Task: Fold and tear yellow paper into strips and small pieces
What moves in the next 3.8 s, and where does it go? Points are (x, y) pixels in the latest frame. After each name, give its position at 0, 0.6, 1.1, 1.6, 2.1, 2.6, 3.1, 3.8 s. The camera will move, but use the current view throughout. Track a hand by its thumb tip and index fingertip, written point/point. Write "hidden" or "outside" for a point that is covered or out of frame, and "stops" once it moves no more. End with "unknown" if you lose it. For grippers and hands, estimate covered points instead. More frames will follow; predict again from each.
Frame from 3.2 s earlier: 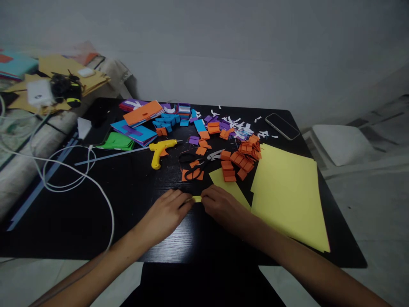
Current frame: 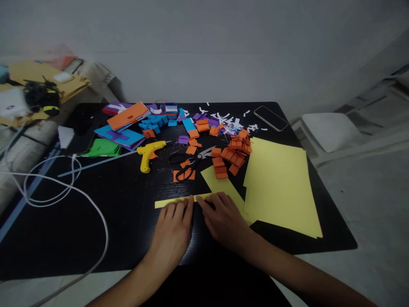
left hand: (184, 216)/(192, 196) (184, 216)/(193, 197) (184, 217)/(192, 196) (184, 217)/(192, 197) (184, 215)/(189, 197) (180, 217)/(174, 199) (166, 217)/(156, 201) (196, 223)/(193, 202)
right hand: (206, 212)/(196, 197) (212, 208)/(207, 195) (225, 206)/(220, 194) (206, 212)/(197, 200) (201, 214)/(193, 201) stops

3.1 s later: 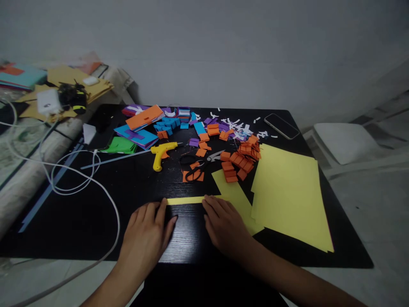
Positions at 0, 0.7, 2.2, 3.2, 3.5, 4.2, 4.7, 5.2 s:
left hand: (174, 214)/(166, 198) (202, 224)/(200, 202) (200, 222)/(200, 202) (201, 222)/(198, 202) (201, 222)/(198, 200) (186, 224)/(178, 201) (177, 205)/(175, 194) (186, 165)/(187, 159)
right hand: (208, 215)/(201, 201) (209, 217)/(200, 202) (208, 217)/(196, 200) (209, 211)/(201, 196) (218, 209)/(213, 195) (226, 205)/(220, 194) (205, 201)/(200, 193) (204, 199)/(200, 200)

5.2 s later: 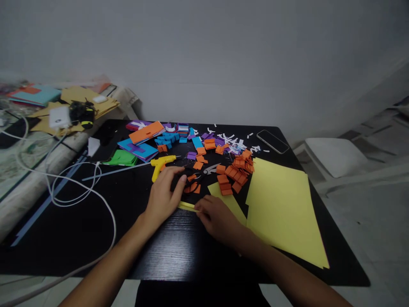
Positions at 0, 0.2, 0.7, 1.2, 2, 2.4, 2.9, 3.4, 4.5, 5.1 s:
folded yellow paper strip: (192, 208) (202, 198) (198, 204) (200, 209) (191, 192) (200, 192) (207, 198) (203, 190) stops
left hand: (183, 178)/(185, 171) (174, 176)/(177, 167) (199, 195)/(192, 199) (204, 200)/(199, 202) (191, 189)/(188, 194) (196, 202)/(195, 205) (202, 204)/(197, 215) (198, 194)/(194, 206) (198, 195)/(188, 207) (200, 198)/(189, 206)
right hand: (200, 211)/(196, 212) (201, 203)/(202, 202) (198, 204)/(201, 204) (197, 205)/(202, 203) (197, 208)/(199, 205) (211, 192)/(204, 187) (209, 188)/(212, 182) (213, 187)/(214, 177) (212, 185)/(212, 186) (213, 185)/(213, 185)

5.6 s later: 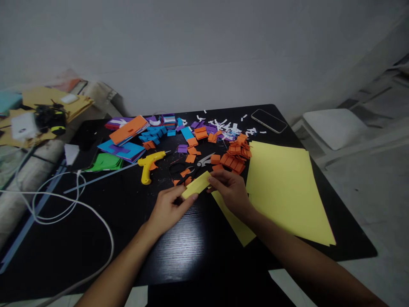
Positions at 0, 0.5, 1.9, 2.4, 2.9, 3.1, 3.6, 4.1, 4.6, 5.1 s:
folded yellow paper strip: (197, 185) (196, 187) (192, 212) (197, 207) stops
left hand: (195, 194)/(185, 205) (195, 196)/(183, 207) (193, 195)/(195, 194) stops
right hand: (206, 178)/(207, 179) (205, 181)/(206, 180) (194, 200)/(197, 194) (198, 194)/(198, 190) stops

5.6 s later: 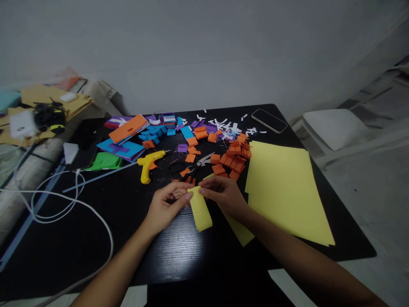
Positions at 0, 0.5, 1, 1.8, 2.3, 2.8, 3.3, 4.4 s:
folded yellow paper strip: (200, 209) (203, 210) (202, 207) (199, 206) (198, 204) (191, 192) (187, 190) (189, 184)
left hand: (192, 194)/(194, 189) (193, 193)/(194, 190) (193, 192)/(193, 189) (193, 194)/(194, 190) (190, 189)/(189, 192) (179, 181)/(178, 184) (173, 179)/(172, 180) (171, 177)/(172, 180)
right hand: (198, 191)/(199, 187) (199, 191)/(200, 186) (199, 190)/(199, 186) (198, 192)/(198, 189) (193, 201)/(195, 191) (194, 198)/(196, 193) (194, 199)/(202, 197) (198, 192)/(203, 182)

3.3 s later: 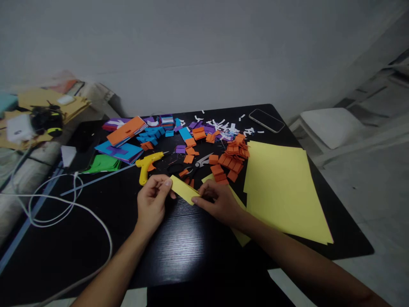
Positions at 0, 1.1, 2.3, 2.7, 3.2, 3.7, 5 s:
folded yellow paper strip: (185, 191) (187, 185) (191, 180) (193, 185) (194, 186) (195, 187) (192, 189)
left hand: (171, 180)/(171, 181) (170, 178)/(171, 181) (176, 181)/(177, 185) stops
right hand: (193, 200)/(200, 198) (196, 193)/(201, 183) (206, 185)/(203, 182) (209, 179)/(214, 200) (212, 174)/(214, 200) (213, 174)/(219, 199) (208, 178)/(213, 204)

